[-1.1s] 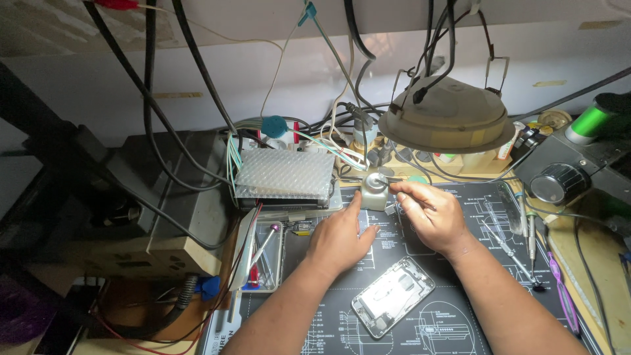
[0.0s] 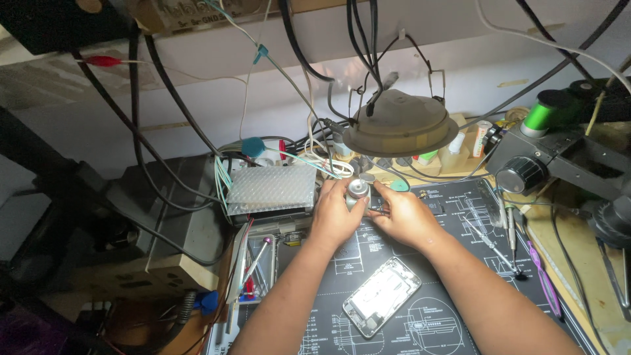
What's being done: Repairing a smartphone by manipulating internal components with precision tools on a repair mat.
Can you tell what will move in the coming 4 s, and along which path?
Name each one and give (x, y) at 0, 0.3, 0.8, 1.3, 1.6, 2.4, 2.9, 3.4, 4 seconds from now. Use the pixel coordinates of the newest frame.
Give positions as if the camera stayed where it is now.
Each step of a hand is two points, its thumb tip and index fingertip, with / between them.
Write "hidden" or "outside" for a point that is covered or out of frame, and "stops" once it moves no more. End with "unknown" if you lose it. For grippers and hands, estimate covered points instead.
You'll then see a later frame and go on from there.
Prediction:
small translucent solvent bottle: (357, 199) (357, 201) (359, 201) (357, 201) (357, 203) (356, 219) (337, 270) (338, 272) (347, 272)
silver pump cap with flip lid: (358, 186) (357, 188) (360, 190) (358, 189) (358, 190) (356, 207) (336, 257) (337, 259) (344, 257)
left hand: (366, 201)/(351, 182) (362, 201)/(353, 184) (369, 203)/(354, 191) (362, 202)/(351, 178) (365, 201)/(343, 177) (366, 221)/(321, 185) (344, 274)/(338, 217) (352, 271)/(346, 231) (357, 281)/(350, 238)
right hand: (373, 215)/(376, 183) (369, 213)/(370, 187) (369, 213)/(369, 186) (367, 211)/(368, 185) (365, 214)/(369, 188) (366, 232)/(362, 207) (349, 282)/(346, 253) (346, 281)/(347, 250) (353, 282)/(352, 251)

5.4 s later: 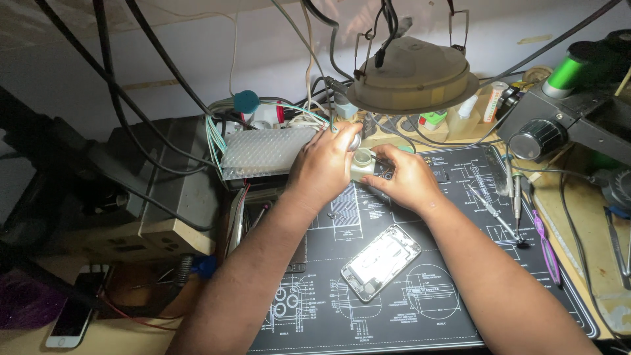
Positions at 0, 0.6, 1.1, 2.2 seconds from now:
silver pump cap with flip lid: (353, 141) (349, 143) (348, 139) (367, 159)
left hand: (350, 154)/(361, 127) (345, 156)/(353, 132) (348, 156)/(351, 125) (366, 165)/(371, 152)
right hand: (369, 179)/(374, 153) (369, 179)/(376, 152) (365, 178)/(375, 146) (395, 173)/(392, 152)

